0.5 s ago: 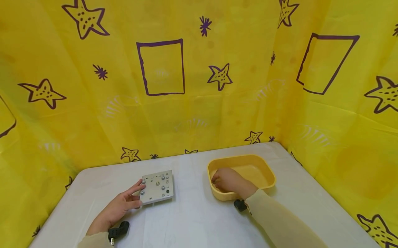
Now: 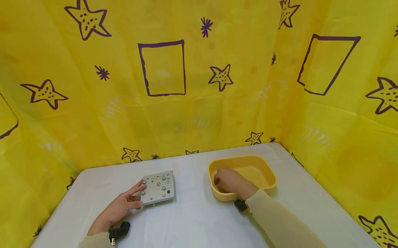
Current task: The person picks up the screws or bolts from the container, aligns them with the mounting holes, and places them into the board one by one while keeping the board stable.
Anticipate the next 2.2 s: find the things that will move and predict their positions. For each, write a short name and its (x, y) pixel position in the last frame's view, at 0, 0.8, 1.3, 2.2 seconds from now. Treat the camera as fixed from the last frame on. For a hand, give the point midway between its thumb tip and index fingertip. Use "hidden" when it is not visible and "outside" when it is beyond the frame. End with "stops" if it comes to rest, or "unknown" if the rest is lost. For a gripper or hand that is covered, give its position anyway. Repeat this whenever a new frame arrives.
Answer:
small metal screw: hidden (207, 165) (161, 185) (151, 197)
right hand: (214, 186) (202, 162) (157, 183) (146, 197)

